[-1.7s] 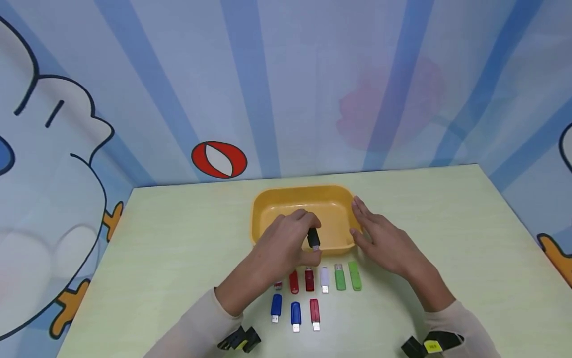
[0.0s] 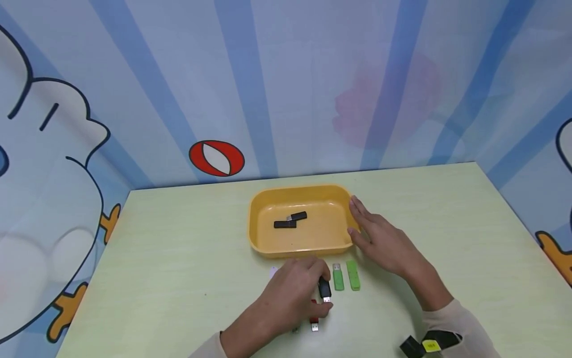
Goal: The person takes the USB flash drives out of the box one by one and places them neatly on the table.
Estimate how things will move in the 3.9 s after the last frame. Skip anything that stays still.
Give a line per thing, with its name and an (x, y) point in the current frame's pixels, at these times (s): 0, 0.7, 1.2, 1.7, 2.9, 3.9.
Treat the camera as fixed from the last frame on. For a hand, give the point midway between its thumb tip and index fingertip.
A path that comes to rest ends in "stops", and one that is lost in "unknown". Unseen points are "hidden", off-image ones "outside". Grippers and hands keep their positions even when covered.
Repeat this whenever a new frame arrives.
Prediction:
wide black USB drive with silver plug: (325, 290) (328, 304) (328, 310) stops
left hand: (325, 284) (326, 296) (328, 304) (330, 309) (328, 307) (307, 257)

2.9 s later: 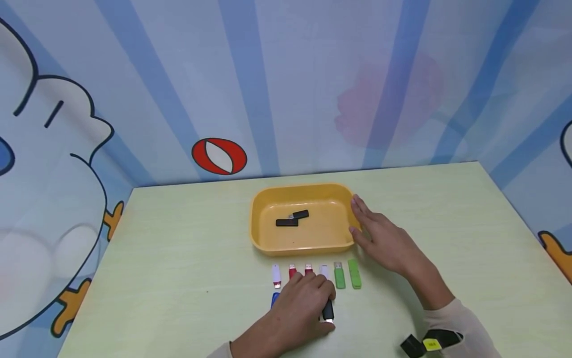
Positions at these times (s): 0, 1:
left hand: (329, 305) (309, 256)

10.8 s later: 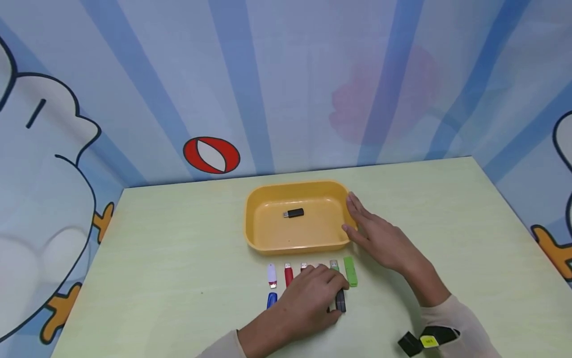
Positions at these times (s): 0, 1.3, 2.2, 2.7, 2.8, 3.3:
long black capped USB drive: (341, 300) (341, 314) stops
left hand: (340, 291) (342, 304) (341, 298) (333, 274) (331, 268) (315, 239)

